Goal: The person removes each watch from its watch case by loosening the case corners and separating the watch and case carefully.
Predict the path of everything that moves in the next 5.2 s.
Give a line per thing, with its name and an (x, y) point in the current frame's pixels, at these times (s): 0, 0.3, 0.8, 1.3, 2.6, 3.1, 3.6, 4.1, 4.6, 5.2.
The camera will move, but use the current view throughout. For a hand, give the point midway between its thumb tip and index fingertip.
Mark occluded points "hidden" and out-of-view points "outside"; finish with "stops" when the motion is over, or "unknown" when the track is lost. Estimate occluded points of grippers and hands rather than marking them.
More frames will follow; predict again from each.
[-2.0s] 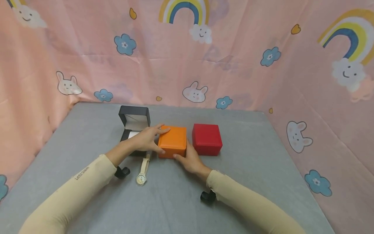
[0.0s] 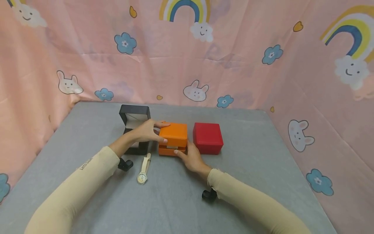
left hand: (174, 132) (175, 131) (175, 130) (175, 128) (176, 120) (174, 115) (169, 113) (165, 122) (166, 130) (174, 140)

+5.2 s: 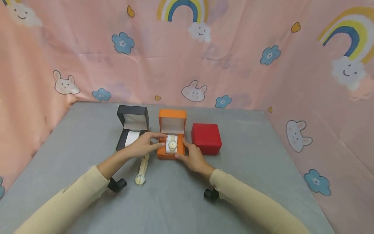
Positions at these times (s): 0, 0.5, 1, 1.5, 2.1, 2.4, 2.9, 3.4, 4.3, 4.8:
cream strap wristwatch: (172, 145) (172, 145) (172, 141) (172, 141) (173, 141) (173, 139) (170, 138) (167, 138) stops
white watch cushion: (171, 144) (171, 144) (171, 143) (171, 143) (172, 143) (172, 141) (169, 140) (165, 140) (163, 139) (165, 142)

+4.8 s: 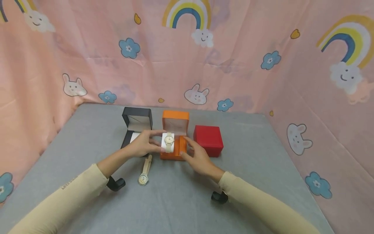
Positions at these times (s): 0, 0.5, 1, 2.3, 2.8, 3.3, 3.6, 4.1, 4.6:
cream strap wristwatch: (169, 140) (169, 141) (171, 143) (175, 145) (174, 148) (176, 145) stops
left hand: (171, 140) (171, 141) (173, 143) (177, 144) (176, 148) (176, 144) (177, 145) (175, 145) (174, 143)
right hand: (187, 144) (188, 137) (178, 143) (176, 146) (176, 148) (177, 145) stops

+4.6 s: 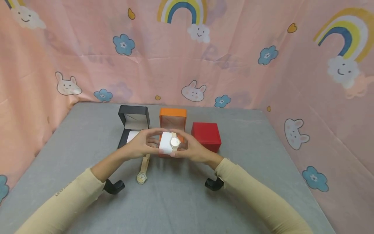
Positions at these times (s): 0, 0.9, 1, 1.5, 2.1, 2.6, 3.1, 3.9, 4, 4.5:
cream strap wristwatch: (175, 142) (176, 142) (177, 142) (179, 142) (179, 142) (179, 142) (183, 148) (181, 165) (181, 168) (178, 175)
right hand: (175, 141) (178, 136) (178, 137) (180, 136) (183, 136) (185, 135) (188, 141) (187, 159) (186, 161) (182, 170)

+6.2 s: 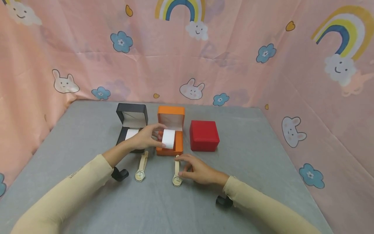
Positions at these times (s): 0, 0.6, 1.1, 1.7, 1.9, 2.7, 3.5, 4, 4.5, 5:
left hand: (172, 137) (174, 137) (174, 137) (174, 138) (174, 139) (174, 141) (176, 138) (185, 134) (195, 134) (209, 135)
right hand: (182, 166) (181, 166) (181, 166) (181, 167) (182, 167) (182, 167) (185, 164) (199, 154) (216, 138) (227, 134)

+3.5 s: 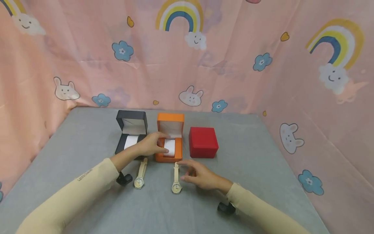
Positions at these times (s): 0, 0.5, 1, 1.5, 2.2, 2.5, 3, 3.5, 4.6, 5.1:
left hand: (175, 144) (184, 140) (194, 139) (208, 141) (208, 140) (207, 140) (206, 144) (207, 145) (207, 143) (207, 141)
right hand: (184, 170) (198, 160) (215, 144) (226, 140) (217, 142) (216, 142) (217, 145) (216, 144) (215, 146) (214, 150)

